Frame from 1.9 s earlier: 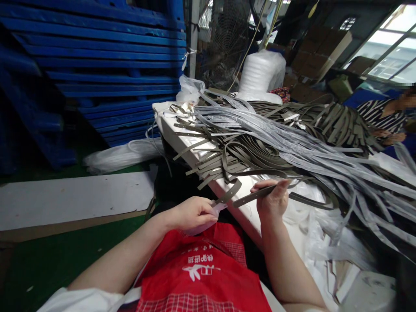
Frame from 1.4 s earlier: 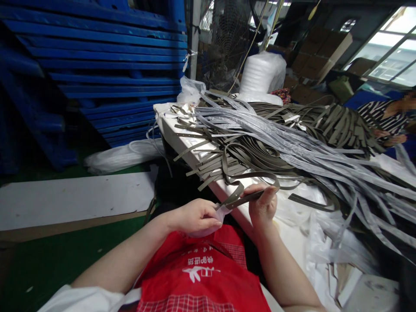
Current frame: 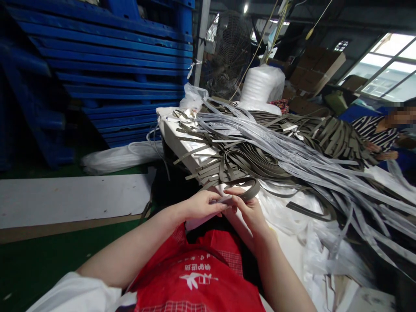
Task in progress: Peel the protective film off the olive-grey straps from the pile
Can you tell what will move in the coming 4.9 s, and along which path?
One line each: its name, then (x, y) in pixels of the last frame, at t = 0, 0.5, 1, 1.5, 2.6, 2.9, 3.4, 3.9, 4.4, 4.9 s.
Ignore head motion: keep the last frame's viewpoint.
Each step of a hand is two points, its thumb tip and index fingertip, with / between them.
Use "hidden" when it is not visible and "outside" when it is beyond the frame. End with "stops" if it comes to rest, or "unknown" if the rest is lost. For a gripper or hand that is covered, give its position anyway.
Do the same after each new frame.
olive-grey straps: (246, 191) (241, 197) (252, 199) (248, 189) (263, 189) (257, 193) (258, 193) (242, 195) (245, 192) (245, 193)
translucent plastic film sleeve: (203, 220) (207, 221) (230, 206) (227, 198) (234, 196) (234, 202) (233, 206) (227, 209) (226, 206) (227, 205)
left hand: (229, 207)/(228, 211) (231, 201)/(230, 213) (228, 203)/(222, 212) (231, 197)/(229, 206) (232, 198)/(231, 205) (231, 198)/(230, 207) (229, 201)/(224, 211) (230, 195)/(227, 207) stops
right hand: (233, 196)/(228, 193) (250, 185)/(237, 185) (268, 177)/(260, 173) (244, 186)/(232, 183) (257, 184)/(246, 184) (276, 172)/(266, 185) (279, 167)/(269, 169) (249, 178)/(235, 181) unknown

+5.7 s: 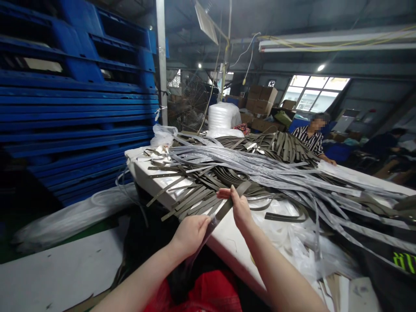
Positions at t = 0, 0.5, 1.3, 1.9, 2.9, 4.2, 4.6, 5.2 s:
olive-grey straps: (224, 209) (233, 179) (236, 155) (242, 144) (219, 188) (319, 232) (280, 149) (265, 162)
translucent plastic film sleeve: (207, 232) (212, 223) (196, 215) (212, 203) (211, 211) (319, 232) (280, 149) (265, 162)
translucent plastic film sleeve: hidden hidden hidden hidden hidden hidden (158, 211) (192, 233)
left hand: (208, 217)/(208, 231) (223, 185)/(219, 199) (222, 153)/(222, 168) (232, 140)/(230, 157) (218, 122)/(222, 137) (203, 288)/(203, 284) (186, 149)/(178, 148) (192, 254)/(200, 237)
right hand: (231, 187)/(218, 193) (235, 148)/(223, 163) (238, 120)/(221, 145) (262, 66)/(252, 98) (230, 93)/(214, 113) unknown

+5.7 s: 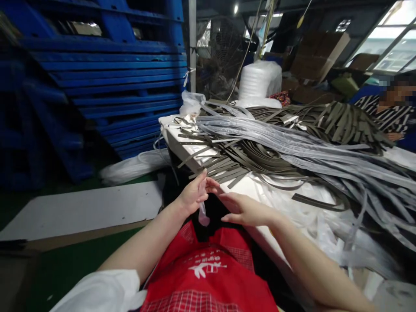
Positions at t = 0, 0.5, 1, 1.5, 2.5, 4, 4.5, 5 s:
translucent plastic film sleeve: (203, 204) (211, 204) (222, 210) (221, 215) (241, 234) (242, 222) (207, 255) (216, 222)
left hand: (208, 169)/(215, 184) (216, 191)/(216, 190) (226, 202)/(221, 207) (229, 208)/(223, 214) (232, 231)/(233, 234) unknown
right hand: (224, 220)/(218, 199) (208, 204)/(203, 209) (261, 222)/(258, 219) (271, 232)/(273, 225) (251, 257)/(251, 260) (300, 242)/(294, 250) (247, 270)/(248, 279) (230, 226)/(233, 234)

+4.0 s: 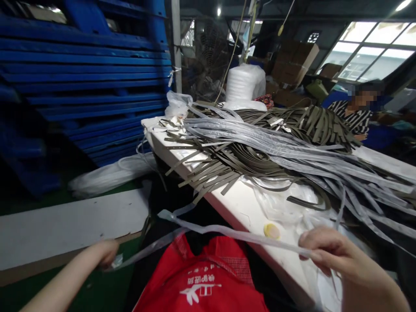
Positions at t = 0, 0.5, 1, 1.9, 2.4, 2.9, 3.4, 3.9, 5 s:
translucent plastic film sleeve: (240, 235) (206, 282) (212, 234) (217, 217) (221, 222) (228, 209) (230, 210) (232, 214) (217, 221)
right hand: (302, 253)/(294, 260) (254, 298)/(253, 304) (228, 241)/(231, 248) (239, 222)/(237, 222) (238, 220)/(232, 220) (244, 206)/(238, 201) (239, 207)/(235, 201) (242, 213)/(236, 200) (227, 209)/(230, 213)

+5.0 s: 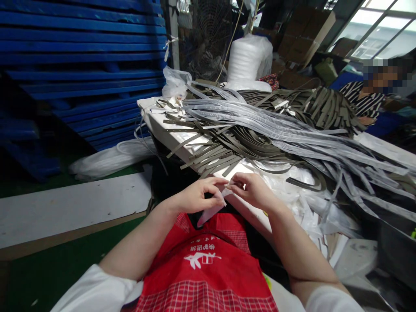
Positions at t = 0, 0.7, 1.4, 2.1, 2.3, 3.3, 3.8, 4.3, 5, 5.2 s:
translucent plastic film sleeve: (220, 198) (220, 200) (231, 195) (230, 195) (220, 196) (214, 189) (206, 185) (208, 186) (224, 195) (210, 194)
olive-grey straps: hidden hidden hidden hidden hidden (230, 169) (228, 169) (228, 167) (233, 179) (226, 175)
left hand: (223, 202)/(223, 206) (230, 196)/(229, 201) (236, 208)/(234, 214) (234, 206)/(233, 214) (227, 193)/(229, 199) (221, 194)/(221, 202) (213, 193)/(210, 201) (215, 193)/(214, 201) (225, 205)/(216, 216) (216, 203)/(211, 213)
right hand: (229, 187)/(232, 191) (230, 188)/(227, 183) (227, 192)/(238, 198) (229, 193)/(233, 194) (231, 203)/(230, 192) (226, 169)/(228, 170) (235, 151)/(236, 146) (226, 154)/(227, 150) (237, 185)/(236, 182) (229, 176)/(229, 193)

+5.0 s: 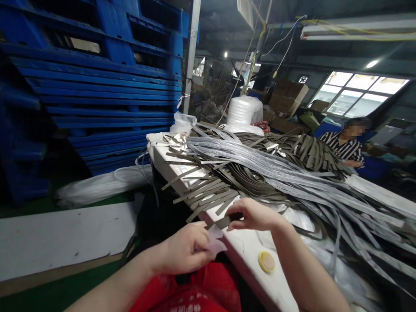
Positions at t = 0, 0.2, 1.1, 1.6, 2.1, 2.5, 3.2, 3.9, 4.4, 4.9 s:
translucent plastic film sleeve: (214, 241) (200, 238) (178, 255) (175, 254) (175, 249) (176, 253) (183, 259) (190, 265) (187, 264) (190, 260)
olive-grey straps: (224, 222) (218, 216) (207, 227) (207, 231) (222, 221) (220, 228) (220, 224) (227, 240) (224, 241) (229, 240)
left hand: (214, 254)/(203, 268) (205, 251)/(198, 264) (179, 270)/(184, 274) (177, 272)/(182, 275) (175, 263)/(178, 267) (174, 268)/(178, 274) unknown
right hand: (228, 228)/(227, 225) (221, 217)/(221, 238) (192, 239)/(188, 244) (189, 242)/(185, 239) (239, 211)/(233, 213) (237, 212)/(231, 215) (215, 220)/(207, 227) (257, 226)/(229, 233) (246, 225)/(224, 236) (258, 223)/(233, 233)

